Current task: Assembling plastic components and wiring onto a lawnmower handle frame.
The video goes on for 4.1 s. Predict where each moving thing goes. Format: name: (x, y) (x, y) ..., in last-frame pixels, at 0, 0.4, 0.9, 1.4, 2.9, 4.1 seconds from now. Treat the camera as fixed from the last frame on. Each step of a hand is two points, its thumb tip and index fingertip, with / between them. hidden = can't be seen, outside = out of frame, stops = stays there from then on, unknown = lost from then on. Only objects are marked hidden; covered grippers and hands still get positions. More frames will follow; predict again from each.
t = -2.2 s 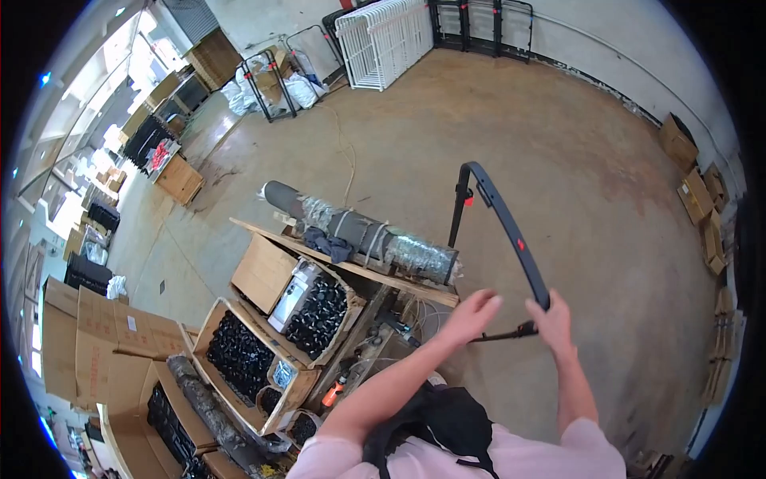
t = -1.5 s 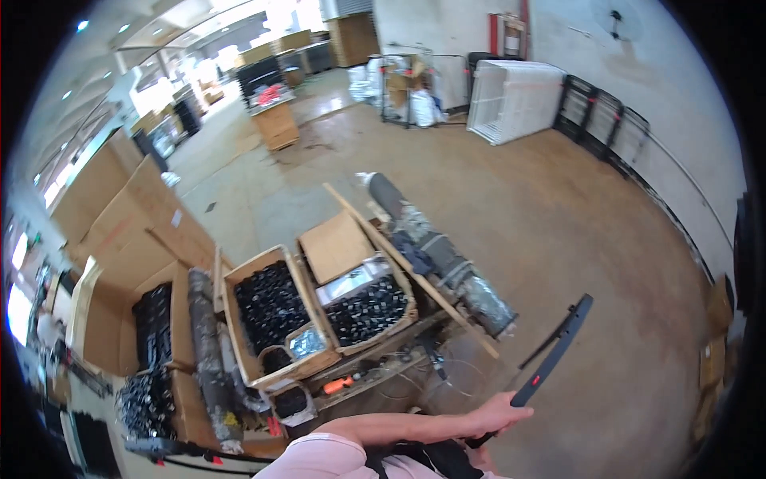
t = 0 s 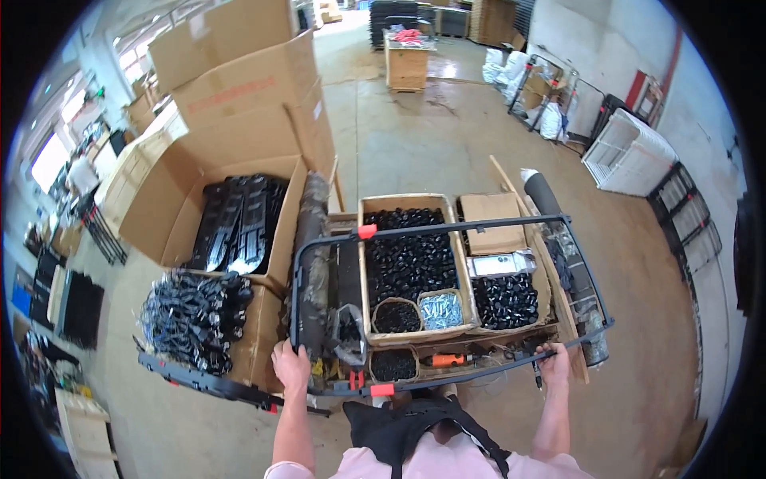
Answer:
black pneumatic drill with air hose: (534, 362) (527, 362) (519, 362) (534, 352) (619, 344) (619, 348)
left hand: (300, 349)/(291, 342) (291, 348)/(279, 343) (284, 334)/(268, 325) (453, 305)/(452, 299) (633, 318)/(629, 324) (636, 320)/(629, 328)
right hand: (553, 344)/(550, 345) (539, 362)/(533, 355) (524, 346)/(529, 350) (534, 358)/(539, 355) (620, 336)/(617, 345) (614, 344)/(614, 346)

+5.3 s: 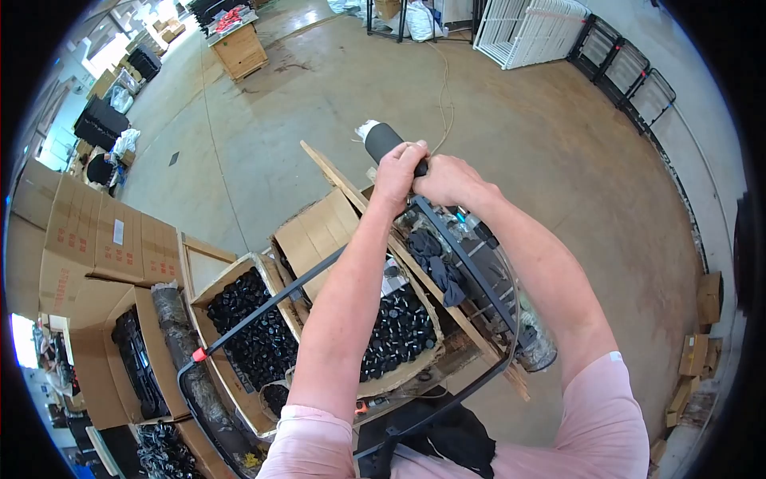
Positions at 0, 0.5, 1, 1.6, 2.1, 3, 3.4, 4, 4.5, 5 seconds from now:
black pneumatic drill with air hose: (429, 177) (435, 182) (434, 186) (427, 170) (292, 360) (242, 387) stops
left hand: (421, 144)/(427, 155) (429, 153)/(433, 162) (431, 155)/(434, 163) (398, 210)/(400, 212) (263, 342)/(296, 342) (229, 375)/(242, 381) stops
right hand: (420, 187)/(430, 185) (424, 191)/(435, 191) (428, 199)/(433, 202) (428, 186)/(435, 188) (310, 380)/(295, 349) (261, 402)/(245, 382) (260, 398)/(242, 374) (258, 394)/(236, 366) (257, 394)/(240, 381) (258, 398)/(243, 386)

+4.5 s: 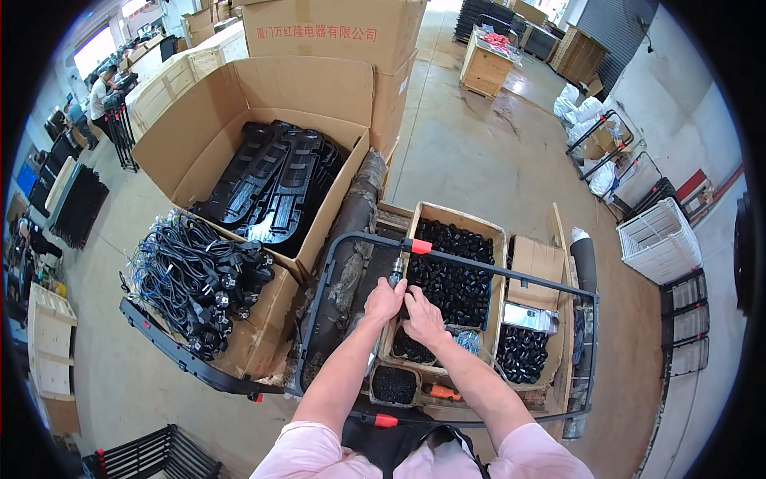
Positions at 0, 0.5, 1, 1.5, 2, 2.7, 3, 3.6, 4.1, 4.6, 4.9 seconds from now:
black pneumatic drill with air hose: (399, 293) (396, 297) (402, 306) (410, 303) (412, 298) (413, 293) (414, 293) (412, 296) (413, 299) (413, 331) (406, 402)
left hand: (404, 281)/(385, 286) (403, 286)/(383, 291) (408, 297)/(388, 299) (415, 295)/(395, 295) (418, 291)/(397, 291) (420, 286)/(398, 284) (421, 283)/(399, 281) (421, 287)/(398, 285) (422, 290)/(399, 288) (422, 319)/(403, 320) (417, 399)/(401, 391)
right hand: (406, 320)/(405, 297) (406, 325)/(405, 304) (408, 335)/(412, 306) (413, 332)/(421, 301) (416, 329)/(425, 296) (416, 322)/(426, 288) (417, 320)/(426, 289) (416, 324)/(420, 300) (418, 328)/(421, 305) (419, 360)/(424, 336) (405, 429)/(416, 407)

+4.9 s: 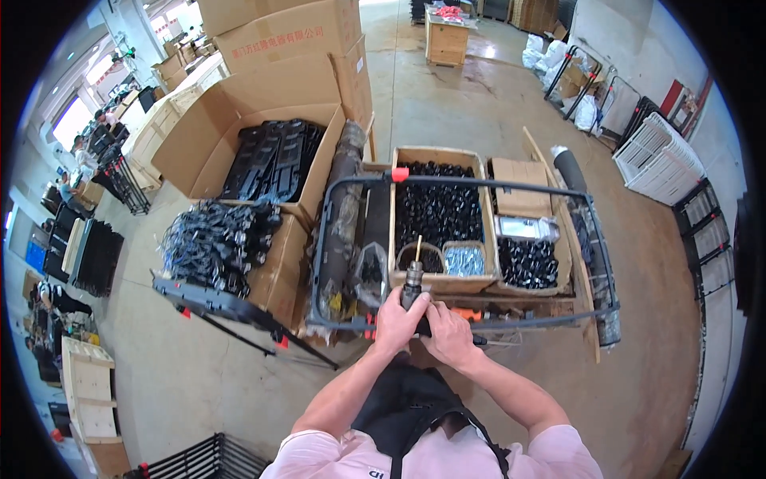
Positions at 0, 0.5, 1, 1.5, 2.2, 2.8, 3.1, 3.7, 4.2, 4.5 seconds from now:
black pneumatic drill with air hose: (415, 305) (387, 393) (385, 381) (385, 376) (383, 372) (383, 379) (391, 389) (397, 378) (400, 372) (400, 367)
left hand: (423, 296)/(410, 298) (390, 377)/(387, 383) (387, 363)/(383, 371) (388, 359)/(381, 367) (389, 355)/(377, 358) (388, 362)/(380, 366) (396, 373)/(389, 379) (402, 362)/(392, 366) (404, 356)/(393, 361) (404, 352)/(389, 354)
right hand: (423, 338)/(425, 308) (398, 414)/(400, 385) (395, 401)/(399, 374) (394, 396)/(400, 368) (396, 393)/(394, 376) (396, 400)/(396, 385) (402, 410)/(403, 390) (407, 399)/(411, 374) (405, 394)/(413, 366) (409, 390)/(413, 364)

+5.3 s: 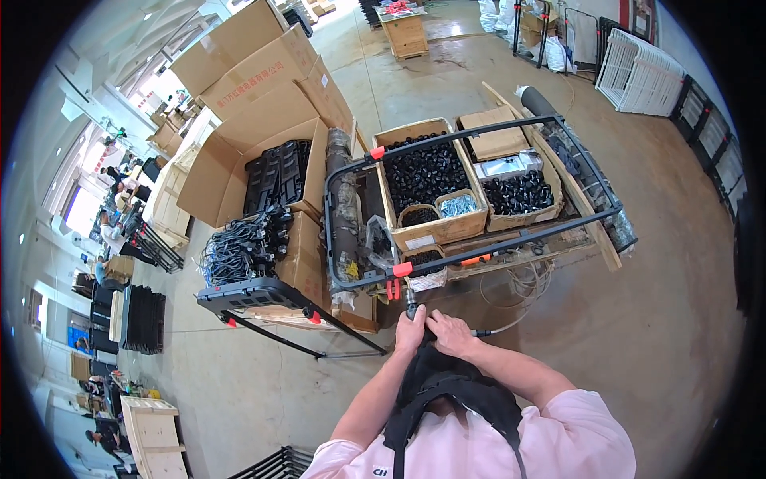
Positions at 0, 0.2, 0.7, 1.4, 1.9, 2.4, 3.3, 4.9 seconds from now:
black pneumatic drill with air hose: (419, 320) (421, 323) (488, 337) (554, 282) (565, 248) (568, 220) stops
small black plastic plug: hidden hidden hidden hidden hidden (501, 199) (537, 119) (548, 123)
left hand: (423, 307)/(414, 315) (425, 312)/(419, 321) (473, 325)/(468, 324) (506, 213)/(503, 208) (503, 218)/(499, 213) (504, 193)/(499, 195) (540, 120)/(537, 117) (544, 121)/(551, 120)
right hand: (434, 342)/(431, 326) (438, 346)/(434, 330) (493, 360)/(493, 342) (543, 307)/(556, 297) (562, 267)/(572, 257) (561, 270)/(559, 264) (515, 201)/(514, 197) (618, 228)/(621, 220)

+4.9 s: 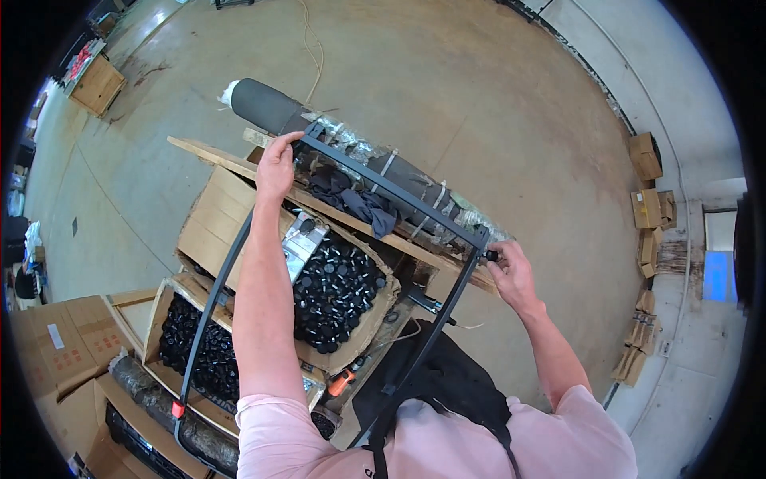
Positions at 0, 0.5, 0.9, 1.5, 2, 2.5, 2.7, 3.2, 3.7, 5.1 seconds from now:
black metal handle frame with red clips: (333, 305) (333, 305) (333, 305) (333, 305) (333, 305) (333, 305) (333, 305) (333, 305) (316, 308) (311, 327)
left hand: (287, 145)/(297, 134) (288, 142)/(300, 134) (297, 144)/(299, 131) (301, 143)/(301, 128) (297, 141)/(296, 129) (300, 147)/(296, 133) (298, 141)/(294, 124) (319, 143)/(284, 119) (291, 136)/(258, 121) (358, 420)/(361, 431)
right hand: (490, 266)/(490, 250) (483, 266)/(484, 251) (479, 250)/(486, 245) (481, 261)/(498, 249) (492, 256)/(499, 252) (501, 260)/(500, 257) (503, 258)/(503, 254) (475, 257)/(493, 255) (476, 256)/(494, 255) (302, 137)/(310, 129)

